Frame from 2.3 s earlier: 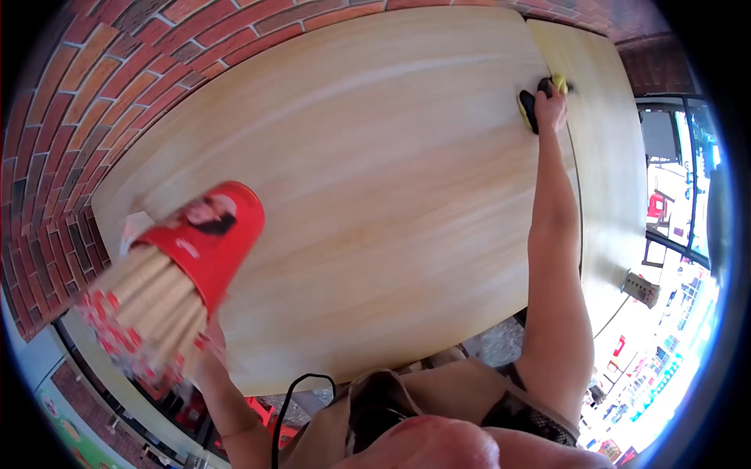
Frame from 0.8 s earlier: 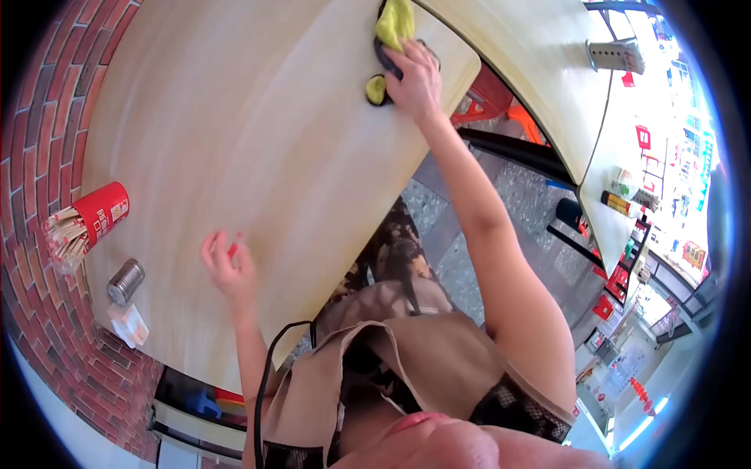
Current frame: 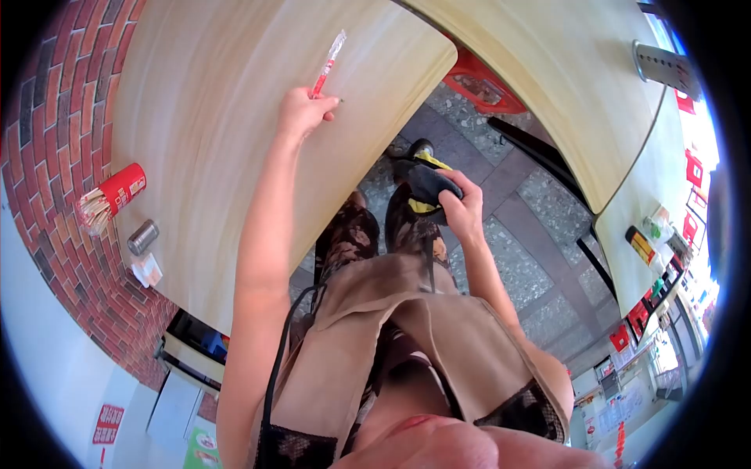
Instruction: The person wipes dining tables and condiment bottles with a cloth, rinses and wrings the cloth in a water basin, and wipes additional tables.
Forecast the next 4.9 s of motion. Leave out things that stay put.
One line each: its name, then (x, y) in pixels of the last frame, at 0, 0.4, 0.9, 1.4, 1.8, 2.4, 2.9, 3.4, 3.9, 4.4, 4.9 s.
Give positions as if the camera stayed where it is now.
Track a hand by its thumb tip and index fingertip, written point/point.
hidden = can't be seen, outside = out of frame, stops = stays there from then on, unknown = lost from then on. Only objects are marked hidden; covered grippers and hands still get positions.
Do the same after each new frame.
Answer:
yellow and gray cloth: (429, 185) (456, 166) (432, 193) (321, 105) (555, 89) (609, 165) (615, 88) outside (640, 123) (634, 170) (627, 89)
red and clear chopstick wrapper: (327, 66) (322, 72) (339, 68) (365, 193) (356, 227) (327, 52) outside outside outside outside outside
left hand: (335, 100)/(327, 106) (334, 101)/(325, 105) (342, 100)/(334, 106) (345, 215)/(343, 212) (354, 234)/(351, 227) (361, 128)/(357, 116) outside outside outside outside outside
right hand: (445, 193)/(436, 174) (472, 180)/(462, 161) (443, 211)/(428, 187) (324, 113)/(310, 98) (531, 81)/(548, 71) (602, 164)/(614, 150) (612, 91)/(617, 87) outside (635, 118)/(642, 113) (633, 188)/(645, 183) (625, 83)/(627, 81)

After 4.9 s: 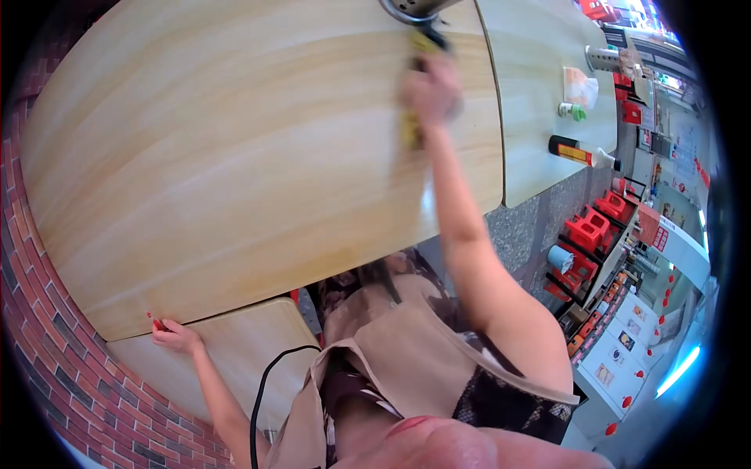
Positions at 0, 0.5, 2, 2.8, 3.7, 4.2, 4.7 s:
yellow and gray cloth: (420, 82) (447, 89) (483, 177) (110, 74) (66, 266) outside (289, 211)
red and clear chopstick wrapper: (155, 320) (154, 322) hidden (151, 330) (105, 300) (97, 294) outside
perforated metal chopstick holder: (413, 8) (413, 8) (413, 8) (413, 8) (413, 8) (413, 8) outside
left hand: (163, 320)/(155, 323) (164, 321)/(156, 325) (158, 322)/(162, 322) (155, 329)/(152, 332) (109, 299)/(113, 306) (108, 282)/(108, 291) outside
right hand: (411, 78)/(412, 69) (444, 97)/(443, 81) (479, 162)/(491, 141) (113, 61)/(115, 62) (62, 260)/(60, 259) outside (278, 182)/(264, 170)

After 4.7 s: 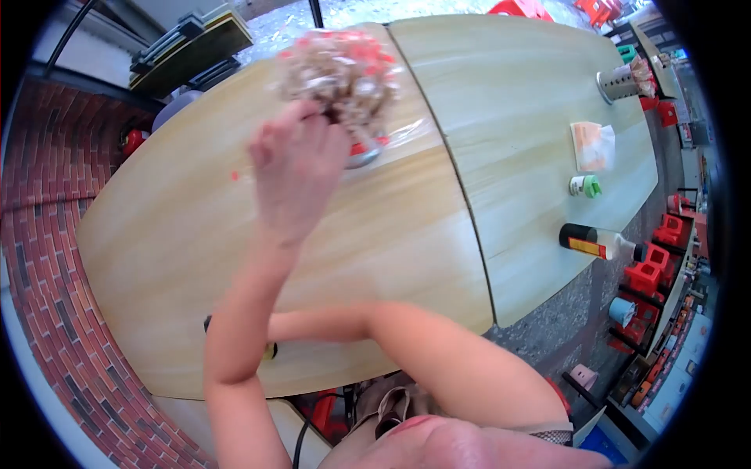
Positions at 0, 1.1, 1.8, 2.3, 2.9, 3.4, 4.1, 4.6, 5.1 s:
yellow and gray cloth: (268, 348) (463, 343) (557, 290) (543, 308) (570, 249) (593, 232) (644, 178) (593, 232) (586, 230)
red and clear chopstick wrapper: (385, 138) (437, 254) (511, 310) (539, 314) hidden hidden (582, 167) (522, 224) hidden
perforated metal chopstick holder: (343, 100) (337, 192) stops
sauce bottle with black cap: (600, 244) (600, 244) (600, 244) (600, 244) (549, 245) (431, 252) (416, 254) stops
toothpick jar with green lid: (586, 186) (586, 186) (586, 186) (586, 186) (586, 186) (586, 186) (588, 183) (530, 222) (471, 222)
left hand: (334, 146)/(330, 144) (420, 271)/(416, 285) (513, 313)/(511, 309) (541, 319)/(535, 323) (597, 261)/(590, 253) (491, 260)/(447, 287) (599, 180)/(574, 172) (543, 222)/(520, 221) (529, 213)/(525, 220)
right hand: (259, 326)/(247, 318) (489, 364)/(485, 355) (560, 271)/(551, 266) (544, 313)/(543, 304) (563, 251)/(569, 233) (591, 236)/(601, 230) (641, 180)/(643, 173) (585, 239)/(587, 227) (585, 239)/(585, 231)

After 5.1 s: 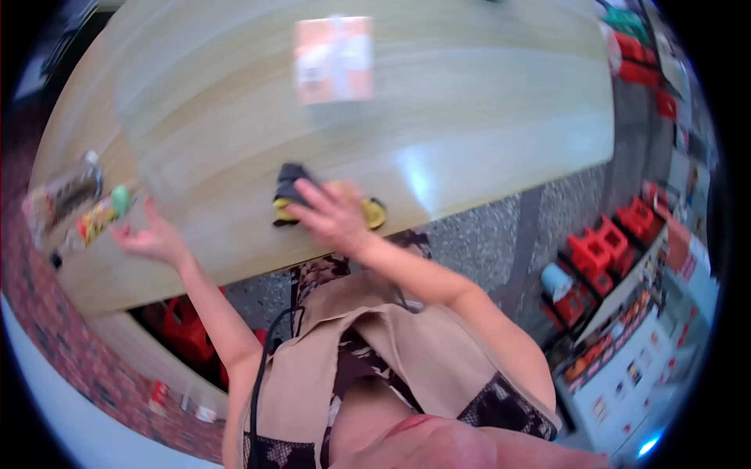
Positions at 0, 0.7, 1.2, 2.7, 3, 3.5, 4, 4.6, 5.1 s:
yellow and gray cloth: (315, 202) (443, 62) outside outside (124, 82) (386, 170) (528, 73) (593, 62) (607, 23)
red and clear chopstick wrapper: hidden hidden (188, 195) hidden (189, 208) (131, 125) outside (355, 67) (353, 69)
perforated metal chopstick holder: outside outside outside outside outside outside outside (329, 25) (318, 38)
orange and white tissue pack: (334, 60) (155, 156) (162, 173) (170, 173) (162, 179) (131, 127) stops
left hand: (156, 191)/(125, 208) (197, 182)/(187, 194) (190, 186)/(178, 191) (193, 191)/(181, 190) (184, 202)/(169, 205) (167, 122)/(136, 119) outside (334, 68)/(338, 45) (354, 74)/(331, 64)
right hand: (316, 214)/(300, 205) (424, 69)/(425, 51) outside outside (130, 95)/(116, 98) (397, 195)/(390, 185) (522, 84)/(524, 81) (585, 63)/(589, 59) (592, 17)/(591, 13)

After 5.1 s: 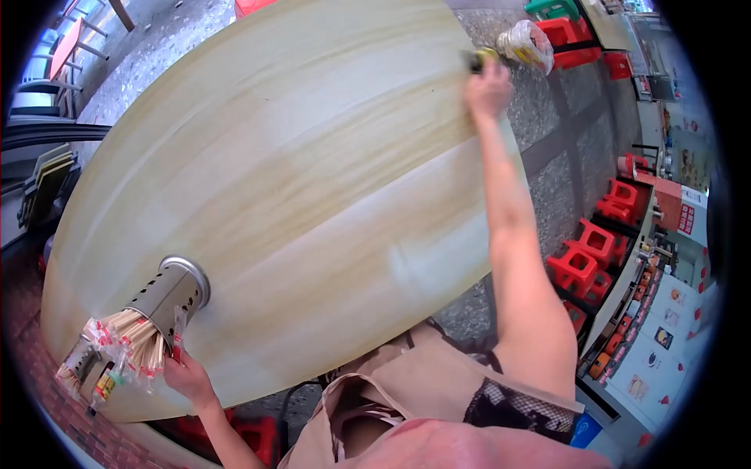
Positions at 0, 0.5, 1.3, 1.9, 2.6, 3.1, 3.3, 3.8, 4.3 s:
yellow and gray cloth: (482, 62) (236, 40) (434, 7) (377, 155) (326, 246) (209, 356) (186, 377) (342, 333) (566, 278)
red and clear chopstick wrapper: (178, 337) (181, 346) (162, 322) (219, 415) hidden hidden hidden (246, 385) (390, 379)
perforated metal chopstick holder: (155, 314) (160, 315) (145, 303) (187, 396) (247, 433) (209, 441) (194, 443) (213, 337) (311, 310)
left hand: (178, 344)/(165, 342) (177, 349)/(160, 344) (166, 330)/(149, 328) (202, 420)/(189, 416) (266, 458)/(255, 461) unknown
right hand: (455, 66)/(454, 60) (248, 42)/(250, 41) (434, 16)/(437, 3) (372, 169)/(369, 153) (302, 291)/(291, 289) unknown

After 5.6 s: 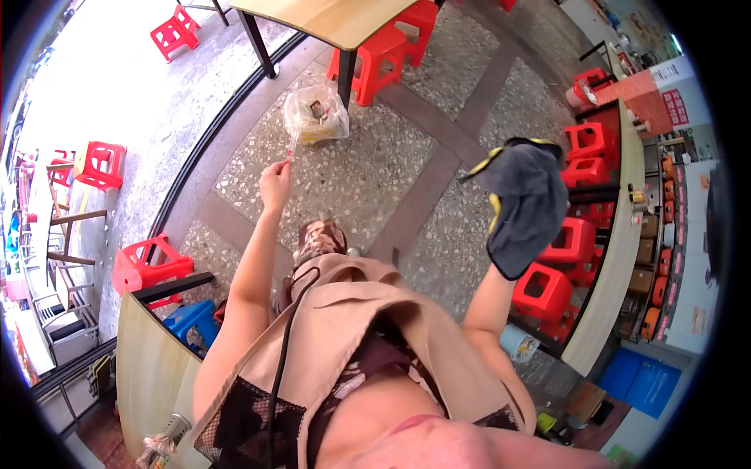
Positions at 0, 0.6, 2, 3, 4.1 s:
yellow and gray cloth: (523, 202) outside outside outside outside
white tissue pack with peach print: hidden outside outside (301, 18) (298, 19)
left hand: (288, 164)/(285, 164) (308, 42)/(295, 40) (320, 5)/(312, 2) (301, 43)/(300, 53) (301, 41)/(302, 51)
right hand: (561, 195)/(548, 170) (384, 3)/outside outside outside outside

